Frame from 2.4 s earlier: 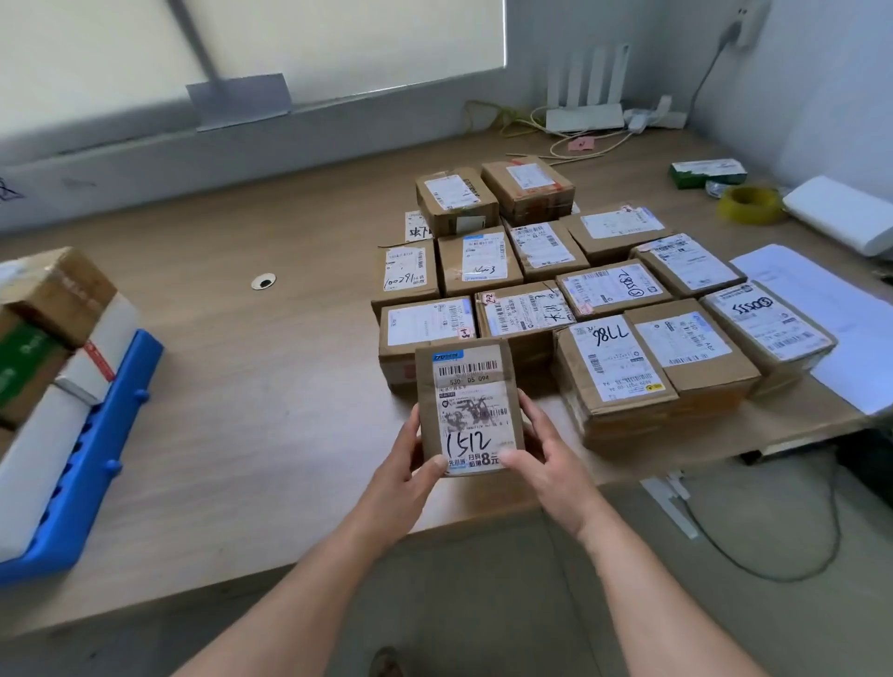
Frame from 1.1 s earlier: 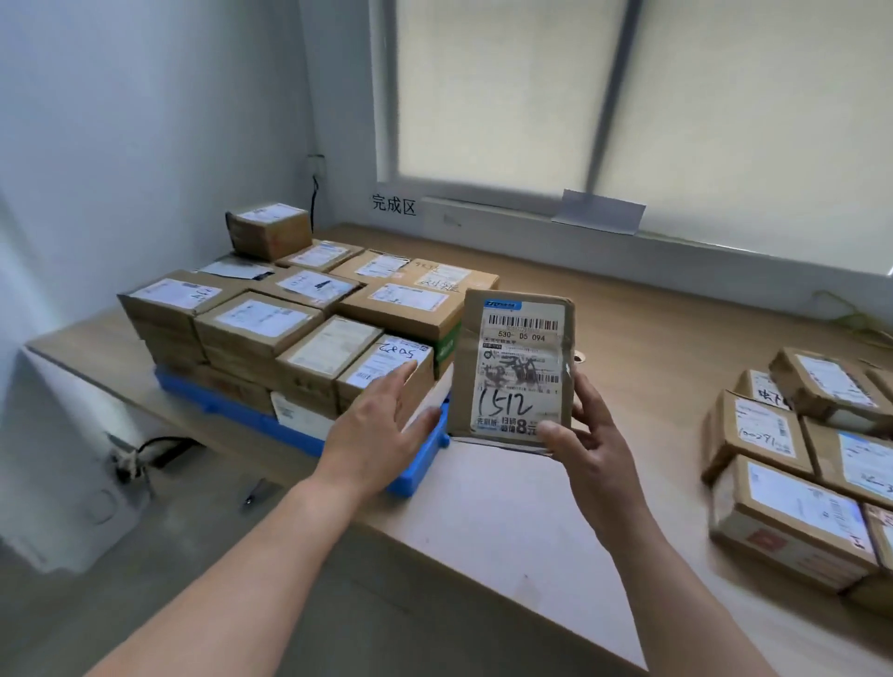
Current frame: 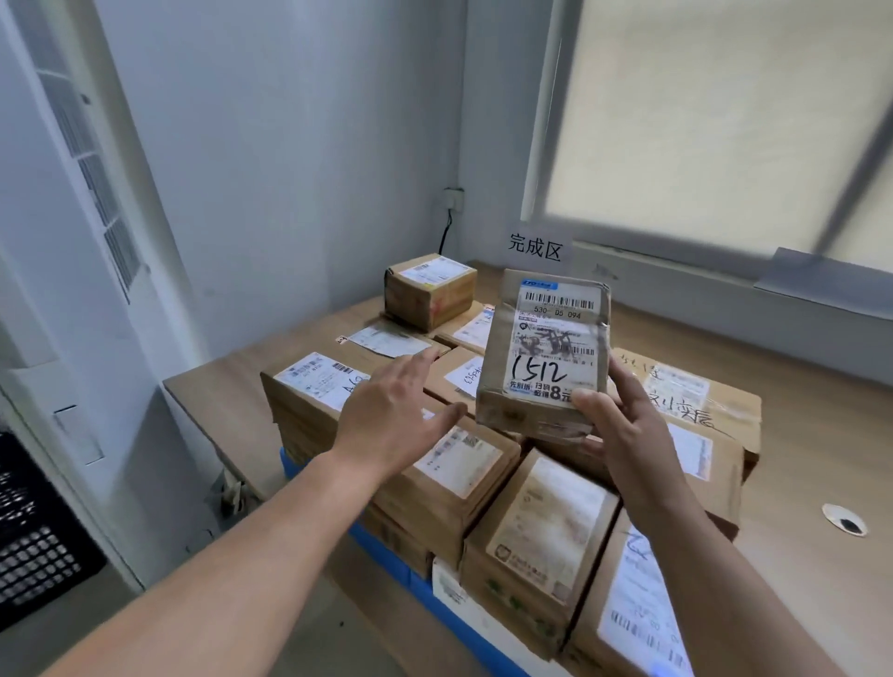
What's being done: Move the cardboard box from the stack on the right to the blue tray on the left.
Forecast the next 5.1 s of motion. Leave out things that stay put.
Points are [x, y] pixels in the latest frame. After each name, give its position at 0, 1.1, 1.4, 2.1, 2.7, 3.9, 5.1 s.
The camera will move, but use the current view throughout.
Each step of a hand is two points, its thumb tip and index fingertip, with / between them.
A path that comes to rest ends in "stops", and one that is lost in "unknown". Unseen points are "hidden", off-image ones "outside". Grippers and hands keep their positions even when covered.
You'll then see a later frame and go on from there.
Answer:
cardboard box marked 1512: [547, 356] [493, 297] [488, 303] [474, 304] stops
left hand: [471, 397]/[437, 333] [427, 265]/[436, 247] [427, 271]/[440, 260] [426, 281]/[441, 270] [422, 273]/[438, 257] outside unknown
right hand: [573, 393]/[590, 338] [485, 297]/[514, 282] [485, 301]/[506, 293] [469, 286]/[485, 299] [488, 287]/[518, 297] outside unknown

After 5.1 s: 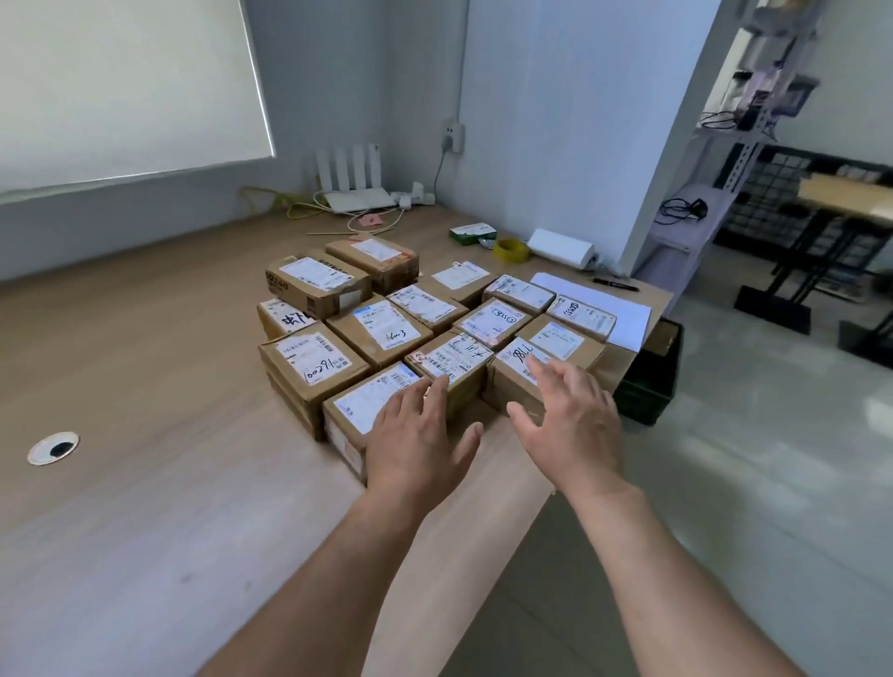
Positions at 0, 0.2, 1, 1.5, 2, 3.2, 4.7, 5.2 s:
cardboard box marked 7786: [522, 371] [522, 371] [522, 371] [530, 396] [540, 402] [14, 654] hidden hidden
left hand: [479, 413]/[442, 360] [502, 405]/[465, 361] [550, 384]/[510, 380] [547, 412]/[508, 402] [556, 428]/[510, 397] outside unknown
right hand: [512, 413]/[531, 364] [532, 401]/[551, 360] [564, 369]/[561, 359] [563, 391]/[551, 378] [593, 417]/[553, 377] [156, 674]/[95, 528] unknown

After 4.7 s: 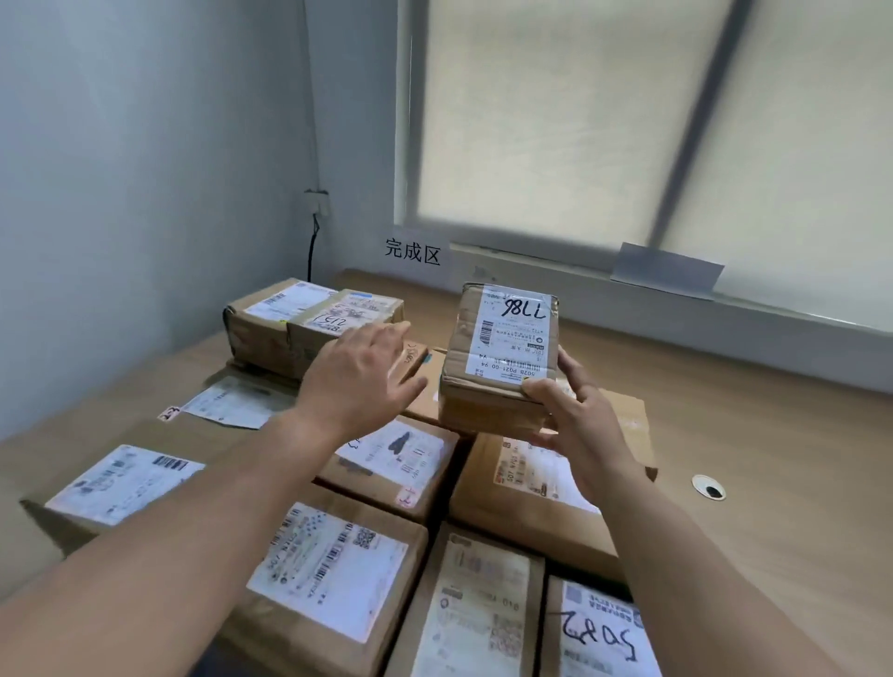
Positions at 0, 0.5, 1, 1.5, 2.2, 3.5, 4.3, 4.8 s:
cardboard box marked 7786: [502, 357] [436, 350] [425, 360] [428, 360] [411, 348] stops
left hand: [426, 369]/[407, 314] [359, 344]/[364, 307] [361, 342]/[368, 315] [369, 335]/[368, 320] [507, 372]/[501, 320] unknown
right hand: [522, 390]/[545, 342] [434, 360]/[465, 338] [435, 362]/[428, 366] [430, 348]/[468, 343] [592, 406]/[605, 366] unknown

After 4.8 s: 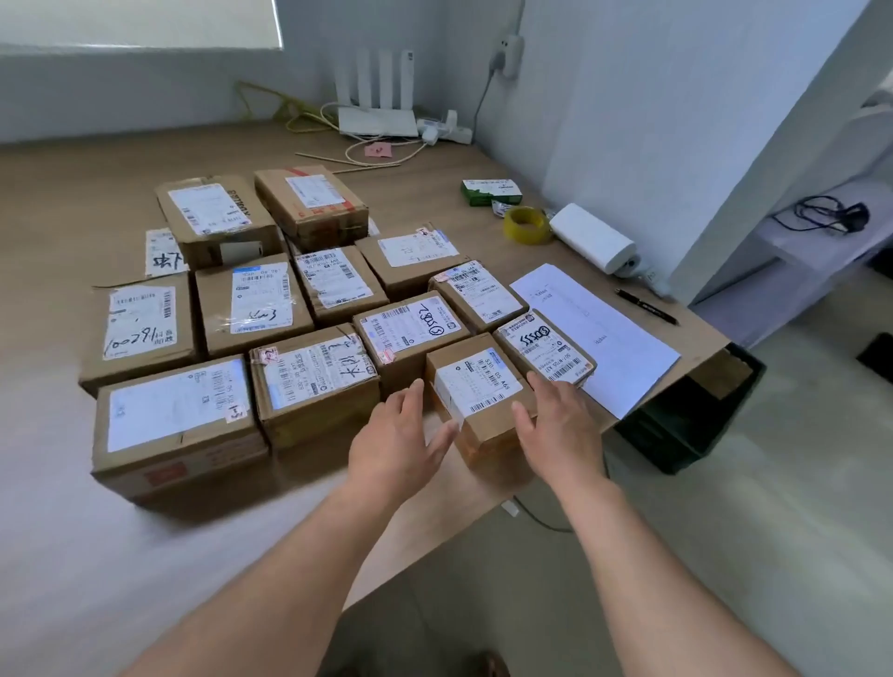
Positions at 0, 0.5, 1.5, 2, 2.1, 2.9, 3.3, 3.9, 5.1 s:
cardboard box with sideways white label and orange tape: [479, 392] [476, 391] [428, 403] [259, 424] [194, 442] outside hidden hidden hidden
left hand: [455, 412]/[417, 367] [478, 417]/[458, 392] [423, 458]/[386, 398] [157, 541]/[50, 491] [76, 583]/outside unknown
right hand: [518, 395]/[533, 364] [516, 401]/[517, 374] [475, 445]/[464, 365] [324, 479]/[309, 367] [270, 502]/[247, 380] outside unknown

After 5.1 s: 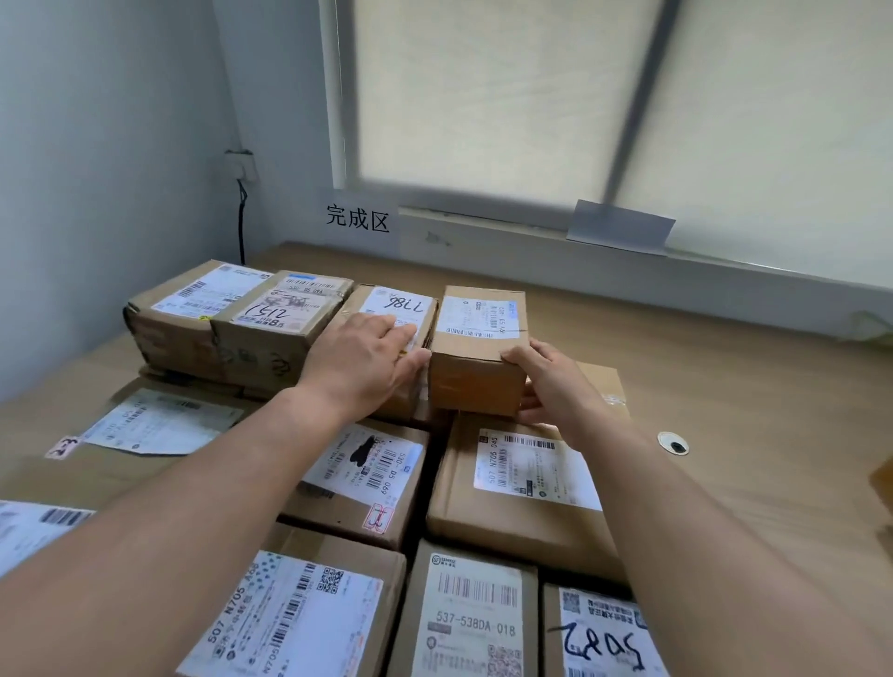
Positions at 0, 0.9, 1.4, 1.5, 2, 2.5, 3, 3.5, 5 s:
left hand: [425, 346]/[413, 315] [455, 342]/[448, 304] [592, 413]/[568, 345] [643, 454]/[609, 381] outside outside unknown
right hand: [501, 353]/[503, 343] [522, 352]/[552, 334] [643, 418]/[653, 373] [690, 454]/[700, 402] outside outside unknown

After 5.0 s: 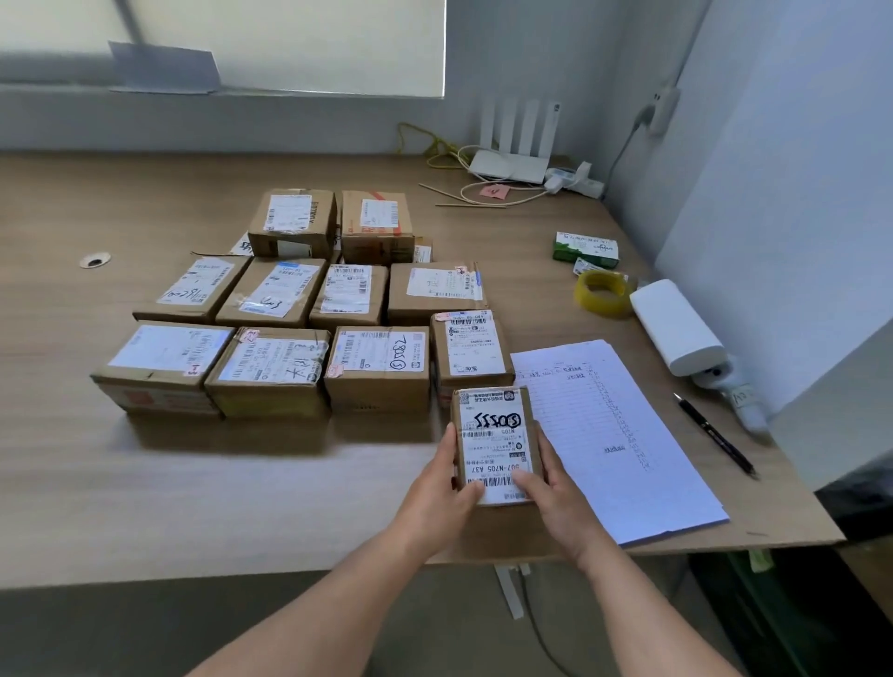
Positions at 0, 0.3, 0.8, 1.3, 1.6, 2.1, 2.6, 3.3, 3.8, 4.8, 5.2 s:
cardboard box marked 0555: [495, 445] [447, 437] [275, 365] outside outside outside outside outside outside outside outside
left hand: [481, 481]/[457, 415] [425, 473]/[398, 401] [161, 386]/[143, 338] outside outside outside outside outside outside outside outside
right hand: [504, 470]/[524, 422] [457, 486]/[480, 406] [274, 418]/[302, 327] outside outside outside outside outside outside outside outside

